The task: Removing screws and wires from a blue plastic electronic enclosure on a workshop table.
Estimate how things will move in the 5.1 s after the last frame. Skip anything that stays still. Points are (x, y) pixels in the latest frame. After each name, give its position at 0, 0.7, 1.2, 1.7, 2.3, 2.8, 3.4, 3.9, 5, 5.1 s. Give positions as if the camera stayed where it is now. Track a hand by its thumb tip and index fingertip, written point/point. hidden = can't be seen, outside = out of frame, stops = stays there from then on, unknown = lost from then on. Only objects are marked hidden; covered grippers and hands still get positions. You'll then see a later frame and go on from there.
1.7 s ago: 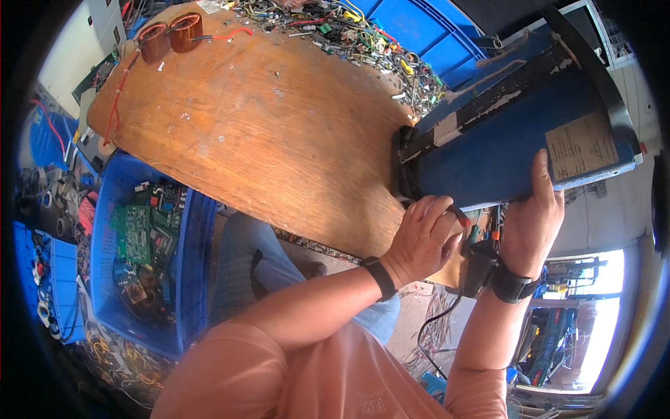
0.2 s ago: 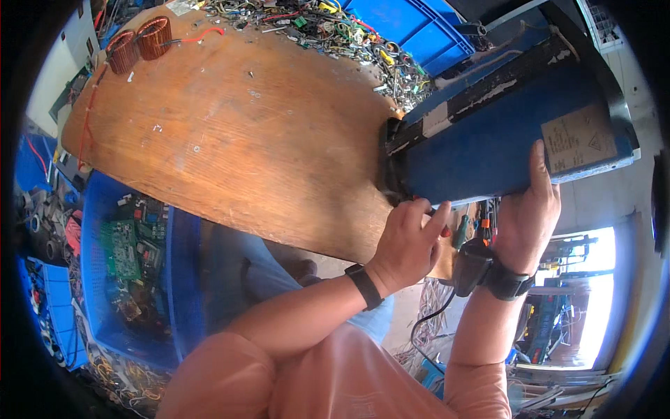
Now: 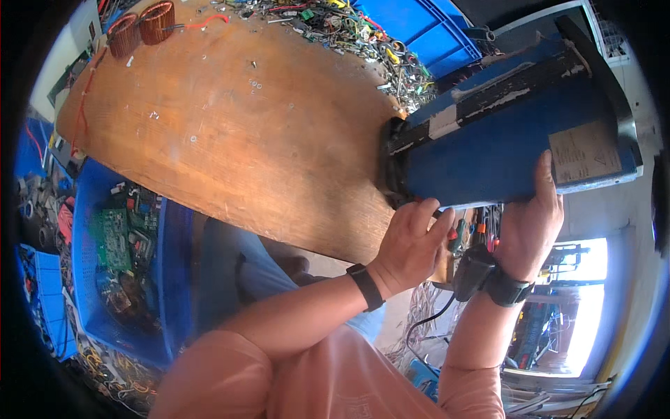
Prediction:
blue enclosure panel with black ends: (515, 128) (511, 130) (503, 127) (505, 124) (513, 124) (502, 123) (493, 94) (492, 92) stops
needle-nose pliers with gray and red handles: (437, 214) (450, 217) (445, 207) (444, 211) (434, 208) (411, 219) (416, 209) (421, 204) (416, 196) (418, 195)
left hand: (434, 239)/(453, 211) (430, 239)/(448, 204) (430, 236)/(440, 196) (432, 237)/(438, 196) (426, 233)/(434, 191) (423, 222)/(428, 192) (438, 210)/(433, 180) (452, 201)/(437, 186) (437, 205)/(436, 180) (437, 204)/(436, 180)
right hand: (527, 177)/(537, 146) (528, 174)/(545, 142) (550, 153)/(535, 151) (545, 151)/(532, 150) (524, 170)/(530, 146) (525, 143)/(520, 132) (509, 136)/(502, 123) (509, 118)/(507, 112) (490, 153)/(517, 137) (492, 154)/(521, 138)

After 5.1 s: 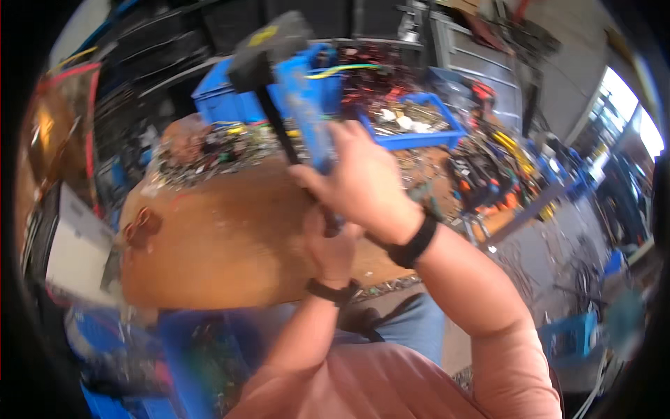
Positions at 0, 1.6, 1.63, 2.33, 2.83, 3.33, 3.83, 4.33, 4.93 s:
blue enclosure panel with black ends: (298, 120) (235, 168) (236, 171) (249, 221) (253, 228) (249, 232) (249, 232) (249, 232) (247, 220)
needle-nose pliers with gray and red handles: (332, 222) hidden hidden hidden hidden (308, 294) (354, 271) (399, 273) (393, 276)
left hand: (355, 215)/(335, 203) (287, 231)/(303, 223) (286, 233)/(301, 224) (264, 246)/(263, 239) (270, 273)/(275, 264) (299, 289)/(303, 282) (335, 277)/(348, 269) (221, 289)/(244, 288) (211, 234)/(231, 247)
right hand: (300, 175)/(329, 131) (250, 219)/(248, 212) (245, 222)/(243, 216) (234, 283)/(226, 267) (251, 297)/(245, 282) (334, 374)/(332, 360) (358, 277)/(349, 253) (403, 261)/(389, 259) (392, 276)/(381, 271)

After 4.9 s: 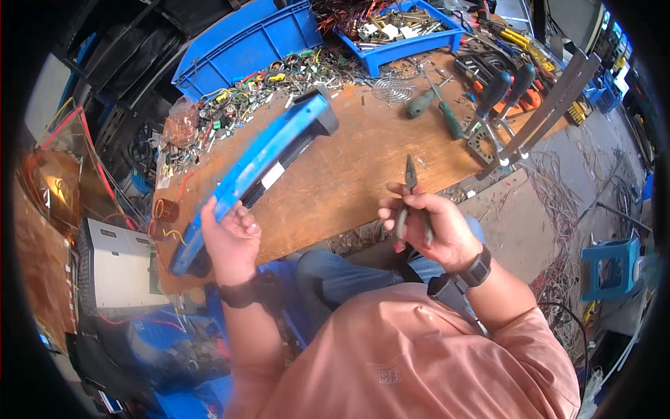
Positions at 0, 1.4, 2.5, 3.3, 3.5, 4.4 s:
blue enclosure panel with black ends: (249, 173) (251, 179) (249, 181) (267, 178) (265, 181) (274, 189)
needle-nose pliers with gray and red handles: (411, 199) (303, 150) (303, 154) (314, 170) (317, 170) (327, 191)
left hand: (212, 198)/(235, 204) (218, 170)/(245, 178) (226, 178)/(252, 186) (246, 208)/(263, 206) (251, 213)/(266, 210) (299, 233)/(315, 232)
right hand: (409, 199)/(396, 196) (302, 151)/(294, 150) (301, 140)/(290, 142) (321, 145)/(307, 151) (326, 130)/(312, 153) (329, 160)/(322, 178)

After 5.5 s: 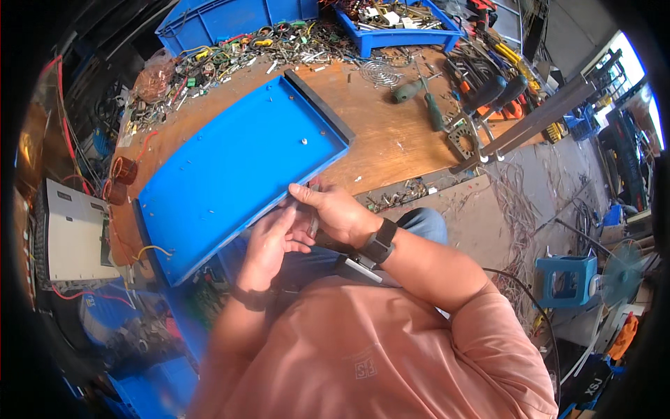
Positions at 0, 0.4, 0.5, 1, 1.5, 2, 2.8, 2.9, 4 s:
blue enclosure panel with black ends: (239, 168) (228, 159) (221, 150) (191, 156) (193, 164) (191, 169) (192, 176) (191, 178) (193, 187)
needle-nose pliers with gray and red handles: (312, 215) (303, 197) (311, 183) (312, 176) (288, 150) (289, 140) (290, 133) (290, 132) (280, 136)
left hand: (287, 209)/(303, 212) (218, 173)/(245, 181) (206, 150)/(233, 162) (198, 114)/(227, 134) (206, 115)/(236, 135) (208, 120)/(231, 138) (206, 127)/(225, 141) (207, 127)/(225, 143) (199, 125)/(215, 148)
right hand: (294, 192)/(288, 198) (297, 195)/(289, 194) (304, 189)/(294, 184) (309, 186)/(292, 184) (287, 155)/(277, 162) (293, 127)/(283, 136) (291, 121)/(286, 137) (291, 121)/(284, 135) (286, 127)/(275, 129)

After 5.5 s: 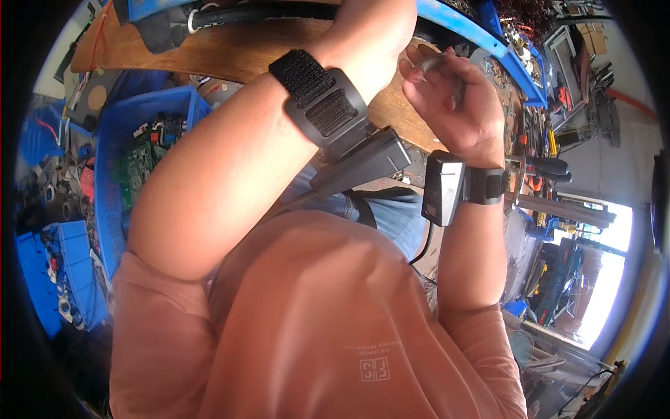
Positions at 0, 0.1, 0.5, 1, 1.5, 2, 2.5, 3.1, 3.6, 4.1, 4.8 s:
blue enclosure panel with black ends: (319, 6) (318, 7) (320, 4) (318, 4) (320, 7) (338, 28) (349, 46) (359, 47) (356, 48) (352, 45) (353, 42)
needle-nose pliers with gray and red handles: (442, 68) (442, 68) (443, 62) (445, 59) (447, 58) (418, 87) (387, 128) (392, 130) (406, 132) (403, 132) (390, 138)
left hand: outside outside outside outside/(431, 2) outside/(421, 11) (394, 45)/(381, 63) (353, 86)/(327, 118) (359, 128)/(351, 145) (376, 137)/(386, 156) (380, 140)/(388, 151) (394, 143)/(401, 151)
right hand: (449, 60)/(444, 56) (451, 60)/(446, 56) (453, 56)/(449, 52) (455, 54)/(449, 48) (451, 54)/(438, 48) (436, 84)/(421, 72) (407, 118)/(392, 105) (405, 116)/(391, 106) (405, 113)/(383, 112) (397, 116)/(377, 111) (412, 101)/(390, 105)

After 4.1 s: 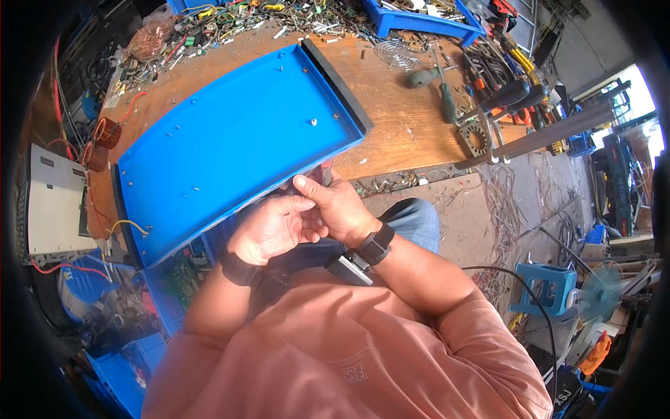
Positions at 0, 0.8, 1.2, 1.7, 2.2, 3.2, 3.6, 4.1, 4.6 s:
needle-nose pliers with gray and red handles: (321, 178) (315, 190) (320, 194) (315, 199) (316, 192) (324, 188) stops
screwdriver with thick green handle: (425, 76) (425, 76) (425, 76) (425, 76) (422, 75) (422, 24) (382, 55) (369, 56) (350, 59)
left hand: (305, 198)/(324, 199) (312, 196)/(329, 195) (304, 188)/(333, 193) (305, 187)/(325, 179) (303, 181)/(325, 191) (313, 191)/(329, 169) (317, 188)/(333, 174) (317, 189)/(333, 175) (316, 197)/(333, 173)
right hand: (300, 174)/(295, 173) (311, 148)/(303, 161) (310, 150)/(308, 172) (311, 171)/(307, 187) (417, 90)/(412, 83) (460, 5)/outside (401, 47)/(396, 20) (378, 48)/(382, 26) (341, 38)/(372, 33)

